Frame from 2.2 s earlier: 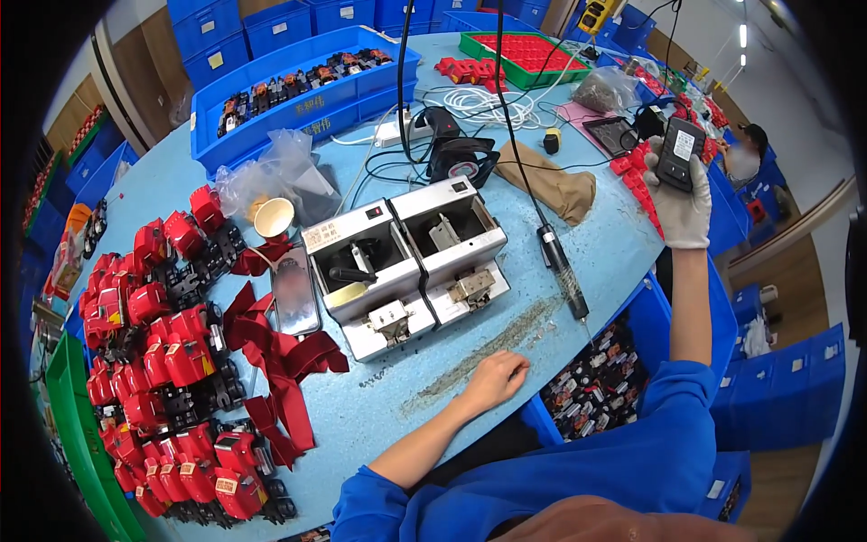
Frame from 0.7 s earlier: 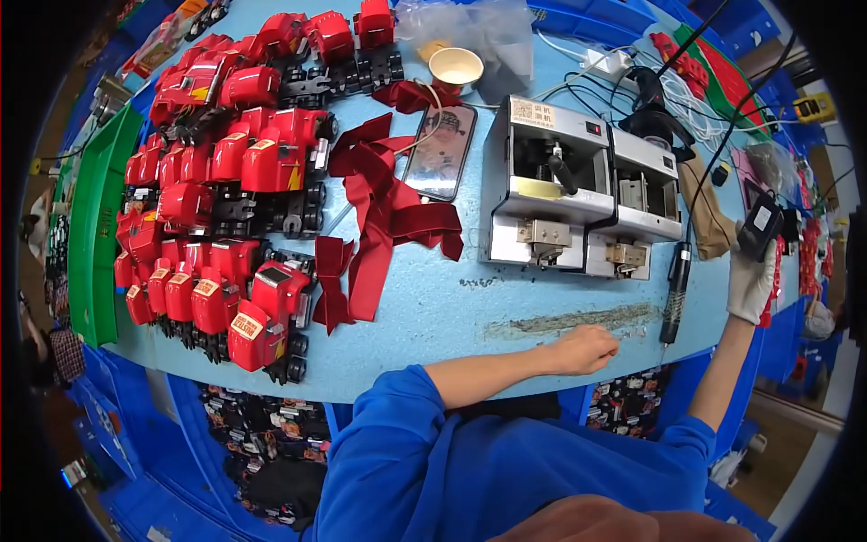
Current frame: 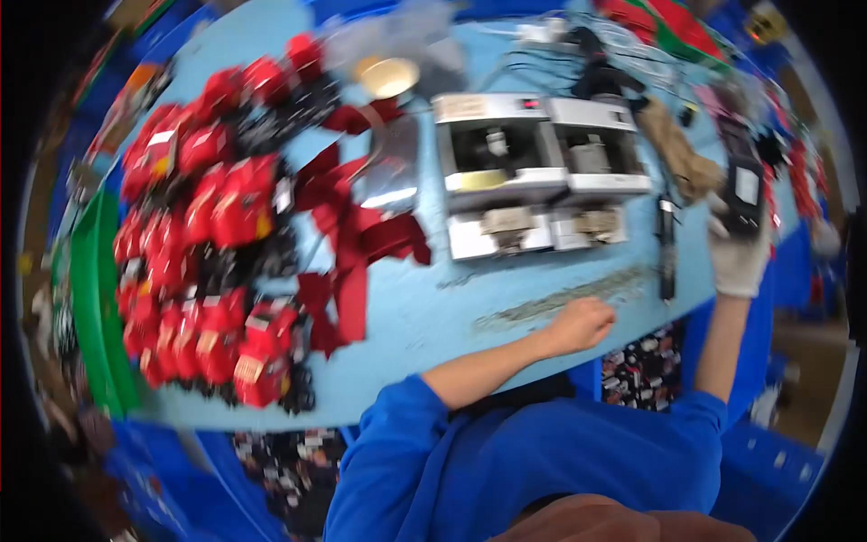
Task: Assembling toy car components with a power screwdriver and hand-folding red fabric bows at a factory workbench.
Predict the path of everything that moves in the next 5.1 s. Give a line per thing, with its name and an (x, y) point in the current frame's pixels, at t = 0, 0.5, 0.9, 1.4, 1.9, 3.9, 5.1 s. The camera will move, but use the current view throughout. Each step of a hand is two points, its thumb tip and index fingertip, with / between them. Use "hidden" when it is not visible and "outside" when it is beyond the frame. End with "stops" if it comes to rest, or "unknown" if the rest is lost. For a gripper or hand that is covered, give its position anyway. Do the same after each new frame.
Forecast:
black power adapter: (742, 196) (721, 200) (729, 209) (841, 272) (820, 261) hidden (606, 131)
right hand: (763, 206)/(742, 174) (749, 203)/(714, 176) (761, 216)/(718, 181) (840, 309)/(844, 247) (826, 291)/(823, 229) unknown

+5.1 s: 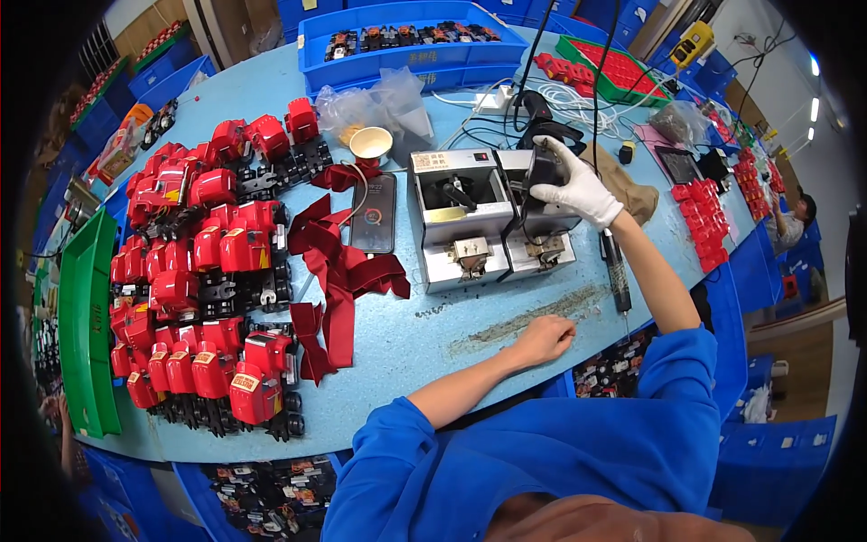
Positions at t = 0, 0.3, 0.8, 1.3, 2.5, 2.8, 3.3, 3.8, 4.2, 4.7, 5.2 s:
white work glove: hidden hidden hidden (475, 395) (386, 378) (386, 378) (390, 378) (348, 309) (337, 315) stops
dark red fabric bow: (310, 341) (310, 341) (310, 341) (310, 341) (291, 332) (355, 338) (481, 414) (512, 379) (445, 295) (445, 288) (455, 301)
left hand: (569, 338)/(568, 334) (568, 339)/(567, 335) (554, 291)/(553, 292) (453, 337)/(437, 351) (290, 308)/(277, 285) (358, 330)/(346, 300) (426, 400)/(430, 367) (405, 324)/(394, 295) (433, 303)/(425, 285) (410, 295)/(404, 278) (426, 312)/(428, 297)
right hand: (535, 193)/(537, 147) (549, 195)/(533, 148) (580, 268)/(583, 258) (455, 384)/(446, 364) (460, 453)/(453, 447) (467, 453)/(460, 441) (476, 429)/(468, 418) (522, 371)/(498, 362) (459, 292)/(458, 273) (488, 267)/(476, 265) (471, 274)/(466, 278)

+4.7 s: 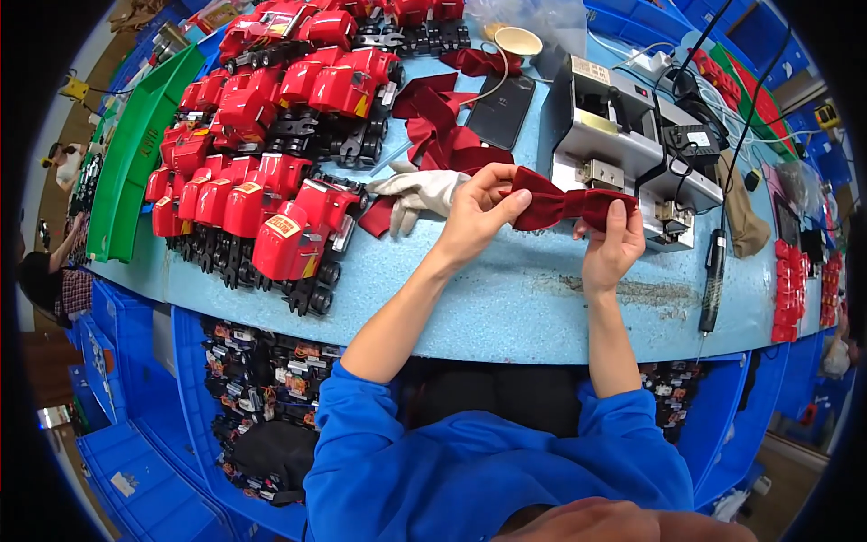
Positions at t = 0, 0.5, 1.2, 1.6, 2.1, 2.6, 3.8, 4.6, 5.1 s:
dark red fabric bow: (569, 203) (571, 224) (570, 236) (576, 233) (542, 235) (516, 209) (528, 236) (543, 221) (513, 245)
left hand: (526, 195)/(524, 176) (534, 224)/(541, 209) (539, 242)/(534, 234) (535, 231)/(544, 238) (513, 208)/(520, 239) (489, 184)/(498, 200) (524, 236)/(519, 227) (530, 217)/(521, 209) unknown
right hand: (620, 204)/(605, 198) (599, 204)/(589, 207) (593, 209)/(585, 213) (603, 207)/(594, 209) (610, 208)/(585, 214) (582, 212)/(559, 197) (558, 234)/(538, 227) (557, 216)/(564, 183) (514, 229)/(514, 205)

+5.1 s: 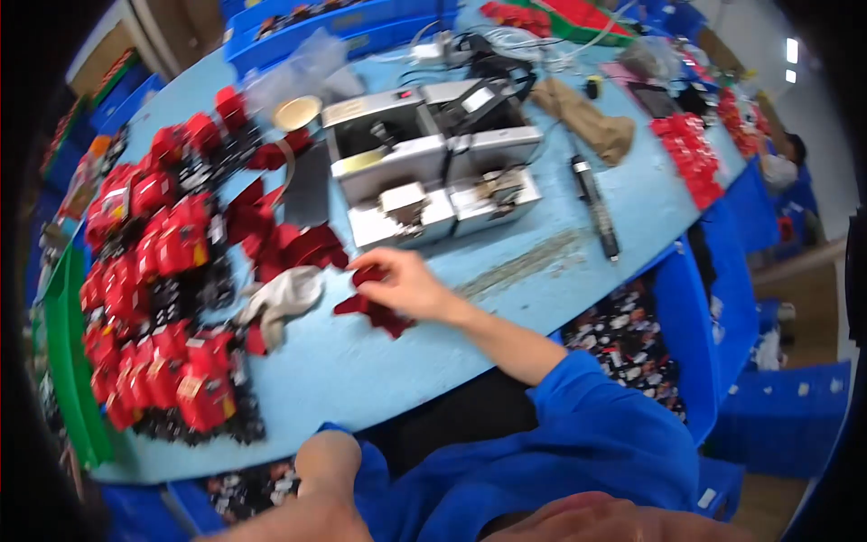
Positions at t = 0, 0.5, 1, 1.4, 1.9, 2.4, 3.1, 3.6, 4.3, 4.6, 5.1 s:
dark red fabric bow: (373, 301) (376, 302) (371, 308) (369, 320) (355, 290) (367, 209) (358, 242) (362, 177) (402, 167) (393, 167) (342, 212)
right hand: (363, 289)/(353, 267) (368, 295)/(359, 279) (363, 301)/(356, 281) (359, 312)/(351, 294) (356, 282)/(342, 258) (398, 185)/(380, 129) (368, 245)/(349, 191) (387, 175)/(383, 144) (394, 180)/(400, 139) (401, 168)/(386, 135) (342, 226)/(338, 183)

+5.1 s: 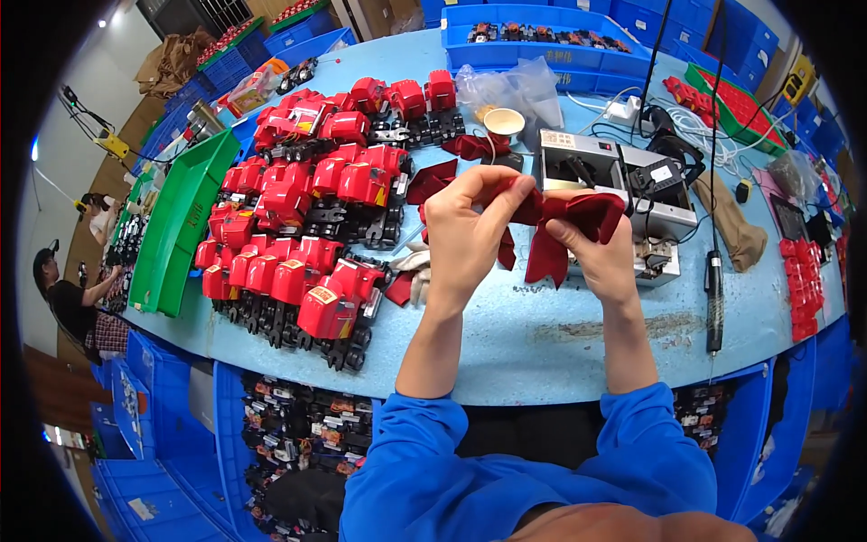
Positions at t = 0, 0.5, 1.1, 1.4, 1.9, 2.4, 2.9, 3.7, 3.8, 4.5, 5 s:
dark red fabric bow: (555, 217) (583, 196) (556, 205) (563, 206) (575, 220) (604, 217) (573, 212) (596, 191) (596, 189) (566, 199) (572, 203)
left hand: (528, 185)/(521, 178) (530, 185)/(518, 154) (554, 197)/(529, 165) (555, 197)/(537, 180) (571, 210)/(565, 201) (591, 225)/(573, 230) (571, 203)/(565, 213) (579, 217)/(577, 219) (573, 210)/(573, 211) (554, 193)/(545, 207) (568, 201)/(570, 197)
right hand: (551, 227)/(555, 195) (580, 205)/(571, 177) (610, 209)/(604, 178) (582, 220)/(588, 205) (594, 216)/(588, 188) (607, 193)/(591, 185) (592, 191)/(569, 193) (612, 184)/(602, 178) (613, 185)/(602, 178) (570, 207)/(562, 179) (580, 192)/(552, 195)

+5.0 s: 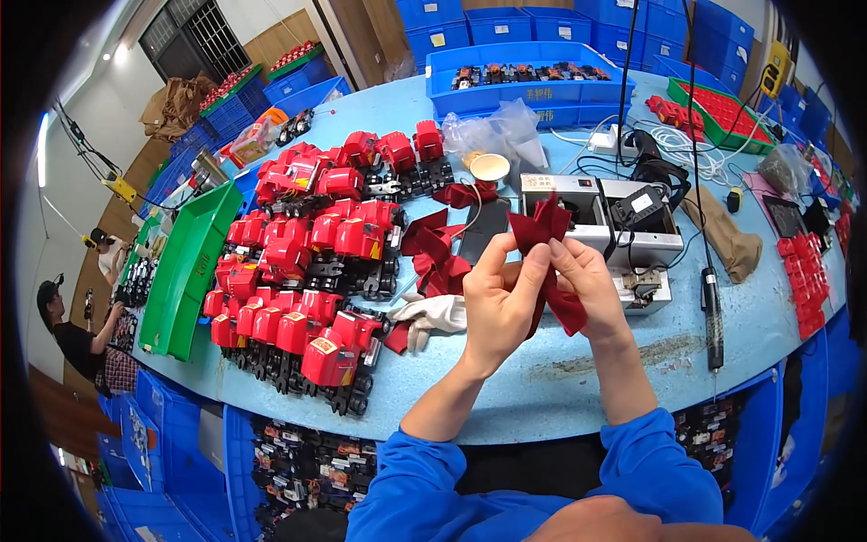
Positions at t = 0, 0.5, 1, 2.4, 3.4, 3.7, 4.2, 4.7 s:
dark red fabric bow: (545, 248) (538, 258) (532, 244) (557, 403) (556, 407) (559, 397) (548, 375) (557, 382)
left hand: (538, 248)/(541, 243) (501, 229)/(520, 233) (507, 245)/(510, 240) (534, 399)/(522, 379) (534, 404)/(523, 386) (530, 410)/(523, 385) (552, 404)/(545, 384) (540, 404)/(530, 379)
right hand: (552, 236)/(527, 242) (563, 245)/(543, 233) (535, 268)/(526, 243) (586, 389)/(589, 370) (587, 397)/(591, 376) (595, 408)/(604, 373) (578, 402)/(577, 376) (595, 389)/(602, 368)

